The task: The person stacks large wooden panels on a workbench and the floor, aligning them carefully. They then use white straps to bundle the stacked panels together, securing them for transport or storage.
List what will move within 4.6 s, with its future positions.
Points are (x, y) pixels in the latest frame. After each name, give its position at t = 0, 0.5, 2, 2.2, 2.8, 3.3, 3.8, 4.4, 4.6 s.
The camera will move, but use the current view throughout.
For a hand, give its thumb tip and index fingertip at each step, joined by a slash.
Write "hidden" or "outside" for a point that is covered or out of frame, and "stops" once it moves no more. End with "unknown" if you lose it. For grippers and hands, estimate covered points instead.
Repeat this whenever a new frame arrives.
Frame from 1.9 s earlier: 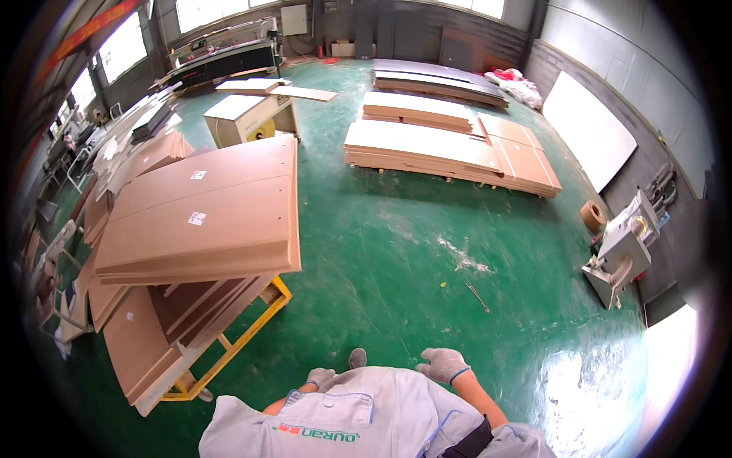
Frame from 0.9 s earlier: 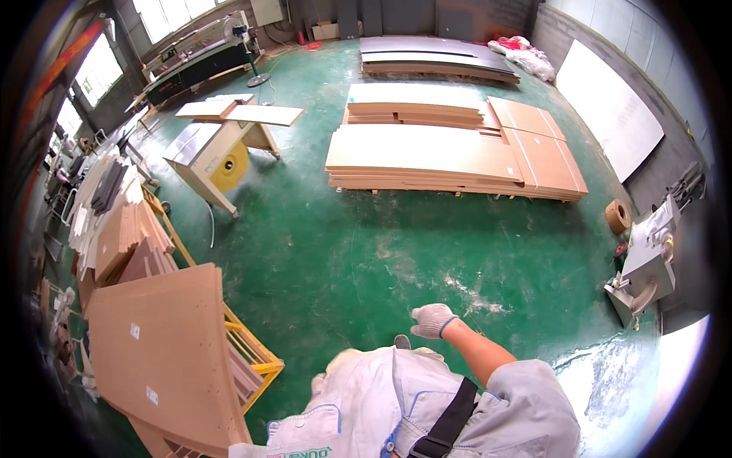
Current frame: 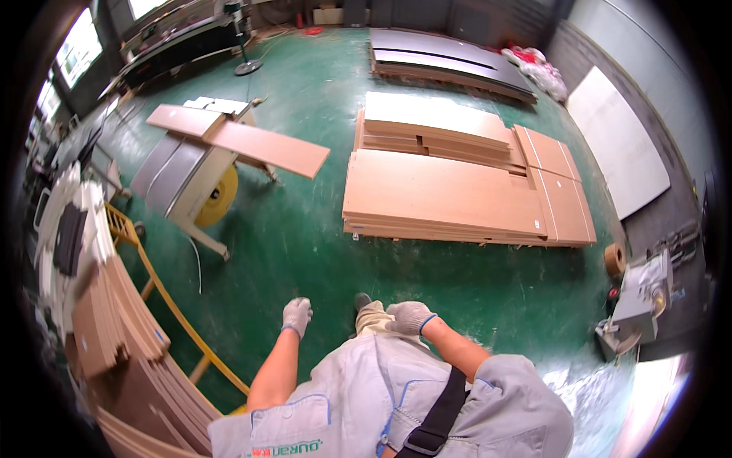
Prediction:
bundle of long narrow wooden panels: (200, 124) (200, 124) (209, 120) (217, 125) (231, 139) (236, 126) (246, 136) (250, 140) (231, 122)
white plastic strap: (160, 167) (160, 167) (160, 167) (160, 167) (160, 167) (160, 167) (160, 167) (131, 145) (200, 114)
left hand: (307, 300)/(309, 302) (220, 269)/(221, 269) (226, 156)/(226, 161) (242, 156)/(242, 163) (216, 151)/(217, 155) (218, 143)/(219, 151) (186, 161)/(182, 169) (144, 142)/(143, 141) (199, 119)/(198, 115)
right hand: (390, 326)/(391, 313) (316, 212)/(322, 210) (300, 172)/(305, 181) (303, 144)/(313, 149) (272, 141)/(276, 149) (305, 152)/(309, 160) (295, 147)/(307, 155) (302, 150)/(314, 158) (302, 150)/(313, 157)

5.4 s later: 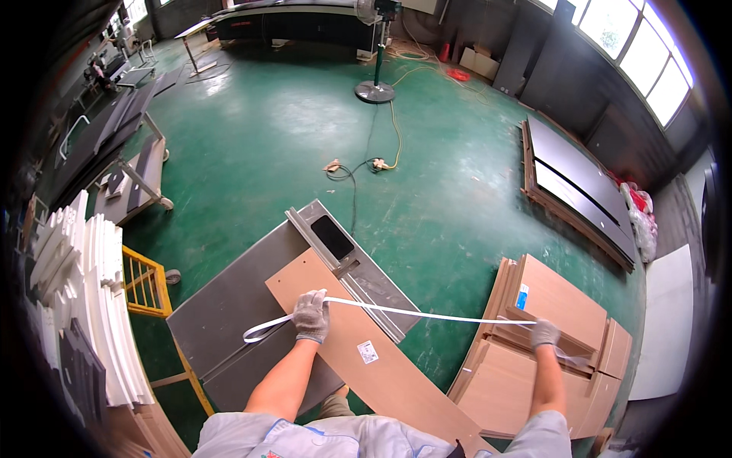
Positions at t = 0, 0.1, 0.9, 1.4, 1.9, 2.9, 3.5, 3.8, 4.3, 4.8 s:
bundle of long narrow wooden panels: (403, 395) (401, 395) (401, 394) (393, 385) (397, 378) (395, 377) (406, 406) (408, 408) (396, 388) (326, 298)
white plastic strap: (395, 310) (397, 310) (332, 228) (353, 274) (345, 262) (321, 270) (306, 291) (306, 290) (289, 275) (225, 176)
left hand: (326, 301)/(323, 291) (324, 299)/(320, 290) (317, 294)/(313, 286) (320, 293)/(313, 287) (318, 287)/(311, 282) (329, 294)/(318, 285) (450, 415)/(436, 400) (450, 414)/(437, 399) (439, 409)/(427, 391) (320, 329)/(311, 328)
right hand: (535, 321)/(534, 324) (554, 319)/(552, 322) (346, 259)/(343, 259) (442, 394)/(441, 387) (437, 390)/(437, 383) (464, 420)/(467, 413) (474, 439)/(474, 442) (477, 440)/(478, 445) (472, 434)/(475, 442) (398, 352)/(404, 359)

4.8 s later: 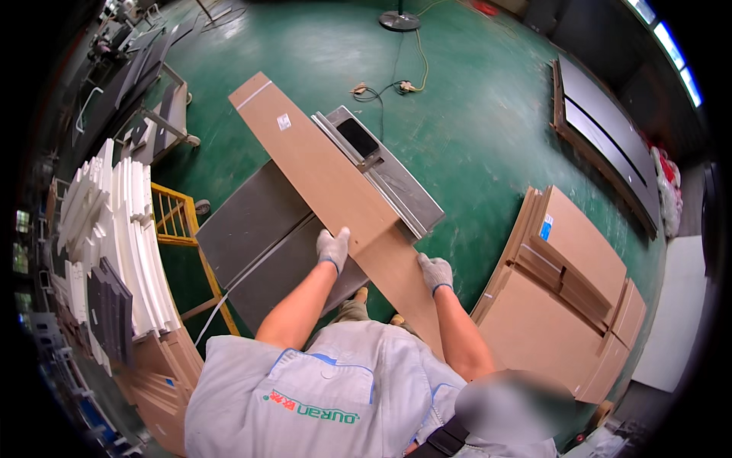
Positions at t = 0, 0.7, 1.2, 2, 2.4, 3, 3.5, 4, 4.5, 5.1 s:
bundle of long narrow wooden panels: (352, 200) (340, 182) (320, 174) (320, 174) (320, 174) (338, 186) (351, 195) (345, 193) (332, 183) (331, 182)
white plastic strap: (253, 94) (246, 84) (241, 84) (241, 84) (241, 84) (265, 80) (276, 88) (263, 88) (250, 82) (248, 81)
white plastic strap: (254, 261) (255, 275) (168, 262) (217, 228) (199, 220) (269, 150) (313, 171) (328, 183) (336, 182) (338, 183)
left hand: (345, 228)/(337, 229) (226, 282)/(231, 291) (214, 220)/(216, 209) (138, 288)/(137, 280) (141, 291)/(140, 284) (204, 213)/(206, 207) (265, 192)/(266, 184) (307, 185)/(306, 188) (313, 191)/(314, 194) (315, 188)/(317, 193)
right hand: (421, 257)/(427, 267) (418, 233)/(426, 229) (264, 232)/(238, 216) (420, 142)/(417, 137) (373, 169)/(379, 163) (432, 309)/(460, 296) (428, 311)/(456, 299) (434, 305)/(455, 298) (425, 296)/(443, 291) (426, 292)/(441, 289)

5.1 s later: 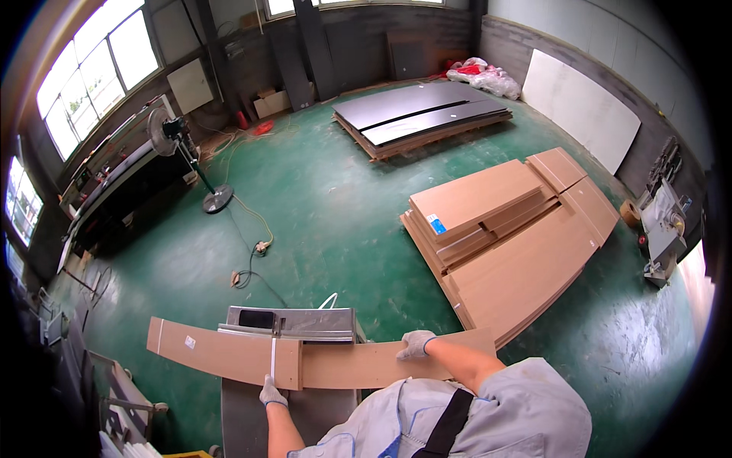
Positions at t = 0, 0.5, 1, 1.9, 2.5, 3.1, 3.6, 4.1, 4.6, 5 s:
bundle of long narrow wooden panels: (265, 361) (301, 373) (360, 374) (384, 353) (472, 232) (487, 225) stops
white plastic strap: (159, 335) (176, 350) (222, 402) (247, 442) (381, 285) (442, 255) (449, 247) stops
white plastic strap: (273, 357) (316, 371) (395, 362) (403, 331) (490, 223) (505, 213) stops
wide wooden panel with drilled holes: (532, 266) (532, 266) (532, 266) (532, 266) (532, 266) (532, 266) (532, 266) (532, 266) (514, 252) (509, 247)
left hand: (266, 374)/(272, 375) (310, 389)/(320, 397) (318, 393)/(312, 399) (210, 442)/(219, 447) (347, 285)/(341, 295) (427, 260)/(420, 266) (434, 250)/(430, 258) (448, 279)/(444, 285) (464, 279)/(462, 275) (457, 258)/(449, 259)
right hand: (398, 359)/(408, 345) (438, 352)/(451, 337) (458, 329)/(446, 331) (435, 320)/(429, 323) (470, 258)/(466, 264) (461, 260)/(463, 262) (454, 254)/(467, 260) (481, 260)/(484, 263) (498, 312)/(506, 328) (487, 292)/(492, 306)

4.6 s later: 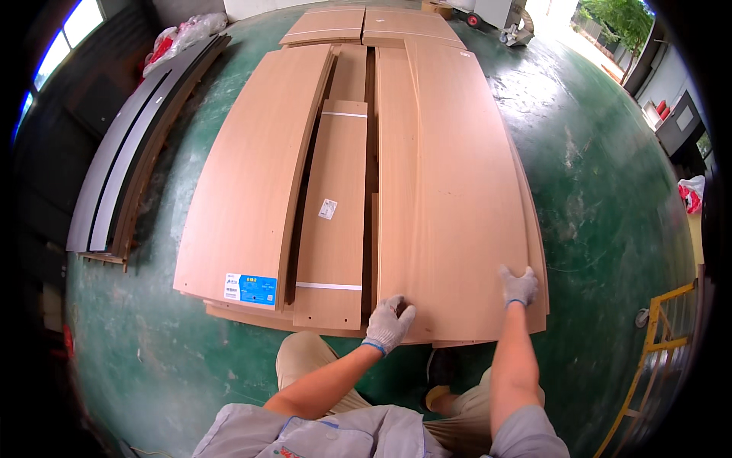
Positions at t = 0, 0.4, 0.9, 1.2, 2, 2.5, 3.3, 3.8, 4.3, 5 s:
wide wooden panel with drilled holes: (460, 172) (440, 173) (366, 176) (357, 168) (361, 160) (372, 162) (382, 169) (394, 177) (391, 161) (391, 161)
wide wooden panel with drilled holes: (531, 218) (531, 218) (531, 218) (531, 218) (531, 218) (531, 218) (531, 218) (531, 218) (504, 183) (498, 188)
left hand: (408, 304)/(394, 296) (351, 283)/(340, 293) (351, 349)/(342, 309) (339, 333)/(343, 296) (341, 320)/(354, 287) (372, 268)/(354, 233) (397, 331)/(402, 287) (385, 337)/(397, 293) (441, 345)/(464, 320) (456, 342)/(474, 328)
right hand: (502, 270)/(531, 271) (457, 268)/(485, 273) (407, 258)/(434, 249) (400, 256)/(424, 240) (393, 292)/(429, 268) unknown

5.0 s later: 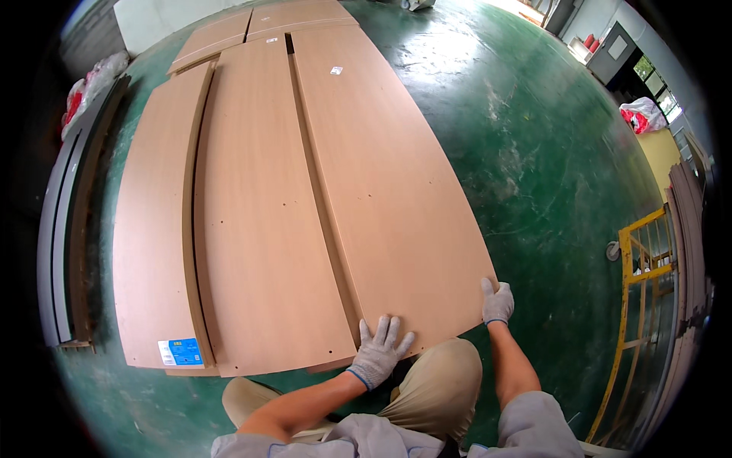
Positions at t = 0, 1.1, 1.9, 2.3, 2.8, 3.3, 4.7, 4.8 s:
wide wooden panel with drilled holes: (257, 195) (257, 245) (255, 245) (237, 227) (242, 175) outside stops
wide wooden panel with drilled holes: (389, 183) (406, 205) (405, 195) (389, 174) (379, 172) (397, 110) stops
left hand: (397, 353)/(412, 334) (316, 350)/(326, 324) (311, 362)/(317, 342) (336, 382)/(328, 343) (342, 381)/(337, 344) (336, 412)/(310, 381) (562, 306)/(556, 303) (561, 289)/(554, 286)
right hand: (485, 281)/(496, 287) (492, 273)/(499, 281) (493, 272)/(512, 278) (481, 291)/(476, 299) (469, 300)/(472, 319) (517, 394)/(522, 400) (616, 426)/(603, 436) (620, 418)/(607, 428)

